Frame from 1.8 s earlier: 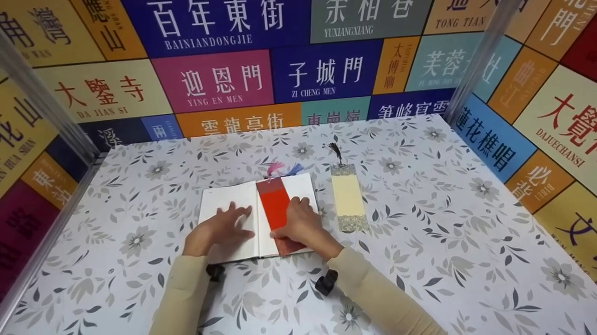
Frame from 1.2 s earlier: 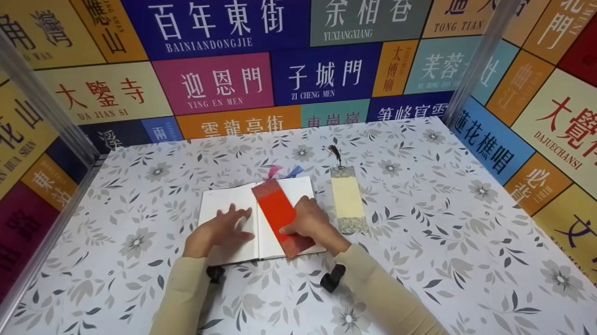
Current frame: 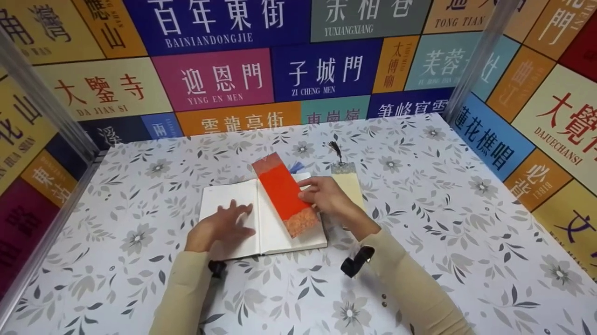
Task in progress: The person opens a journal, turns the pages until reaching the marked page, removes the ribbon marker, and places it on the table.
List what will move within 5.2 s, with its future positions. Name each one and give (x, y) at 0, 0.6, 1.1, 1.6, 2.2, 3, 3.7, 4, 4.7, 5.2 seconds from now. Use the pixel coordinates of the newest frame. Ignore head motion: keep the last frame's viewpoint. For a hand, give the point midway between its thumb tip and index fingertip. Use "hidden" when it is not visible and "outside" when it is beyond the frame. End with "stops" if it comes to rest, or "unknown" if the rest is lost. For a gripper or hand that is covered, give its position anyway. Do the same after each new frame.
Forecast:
red bookmark with pink tassel: (285, 195) (314, 176) (350, 156) (374, 161) (383, 185) (379, 189) stops
right hand: (303, 187) (333, 170) (369, 155) (395, 161) (402, 182) (396, 189) (396, 188) (387, 181) (330, 185) (298, 209)

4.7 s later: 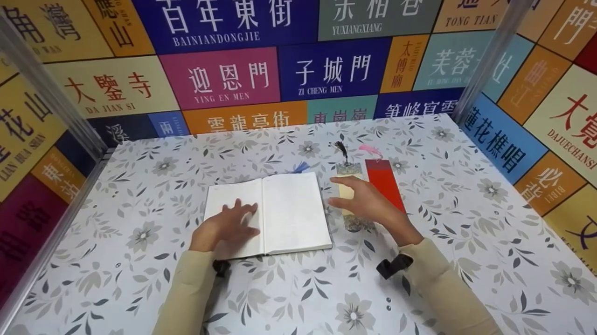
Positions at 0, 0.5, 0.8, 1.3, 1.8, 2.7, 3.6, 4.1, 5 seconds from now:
right hand: (336, 186) (303, 210) (297, 226) (302, 235) (304, 232) (321, 192) (323, 185) (321, 191) (320, 189)

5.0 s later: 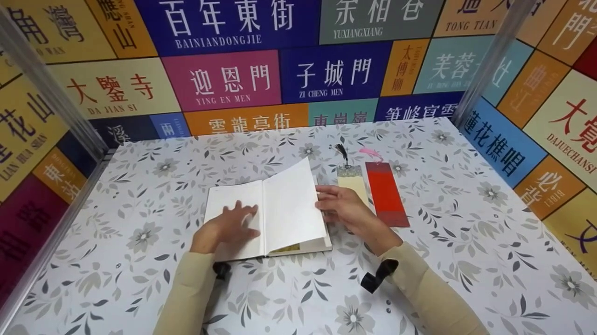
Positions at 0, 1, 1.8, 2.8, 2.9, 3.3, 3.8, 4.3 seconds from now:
left hand: (263, 215) (252, 204) (244, 180) (239, 177) (237, 179) (221, 187) (217, 197) (228, 203)
right hand: (320, 191) (316, 190) (290, 184) (260, 223) (260, 227) (267, 231) (272, 230) (276, 229)

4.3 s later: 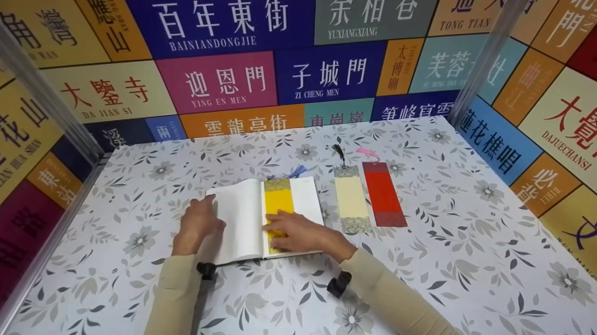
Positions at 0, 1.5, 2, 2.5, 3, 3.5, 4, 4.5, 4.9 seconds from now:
yellow bookmark with lilac tassel: (280, 209) (280, 209) (281, 217) (281, 218) (279, 216) (279, 219) (277, 215) (291, 202) (316, 186)
left hand: (225, 206) (256, 218) stops
right hand: (273, 231) (294, 201) (292, 203) (291, 205) (291, 210) (291, 208) (292, 202) (307, 190) (330, 176)

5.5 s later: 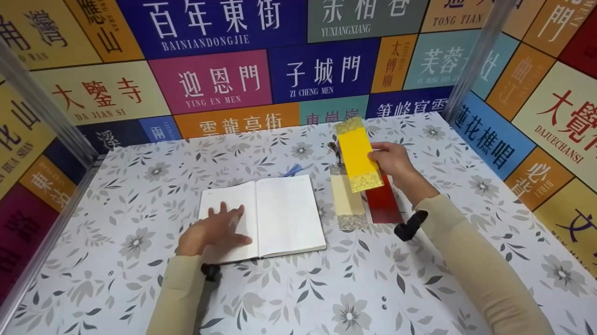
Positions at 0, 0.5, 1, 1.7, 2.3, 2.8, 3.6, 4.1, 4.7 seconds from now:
yellow bookmark with lilac tassel: (358, 154) (391, 146) (406, 168) (407, 186) stops
right hand: (375, 146) (407, 140) (425, 162) (423, 179) (425, 184) (415, 184) (360, 178) (327, 189) (297, 210)

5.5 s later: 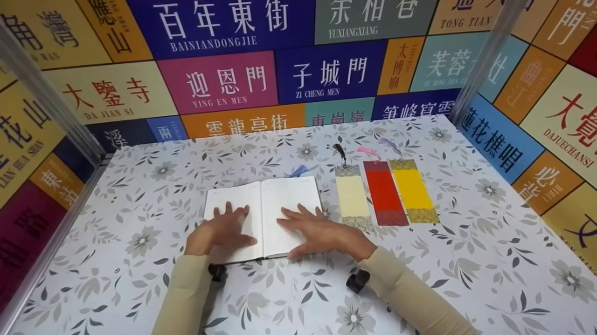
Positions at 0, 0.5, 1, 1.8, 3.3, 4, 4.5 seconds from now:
left hand: (257, 217) (257, 218) (257, 218) (258, 218) (258, 218) (257, 216) (256, 192)
right hand: (289, 234) (295, 237) (299, 231) (314, 198) (321, 193) (320, 188) (309, 182)

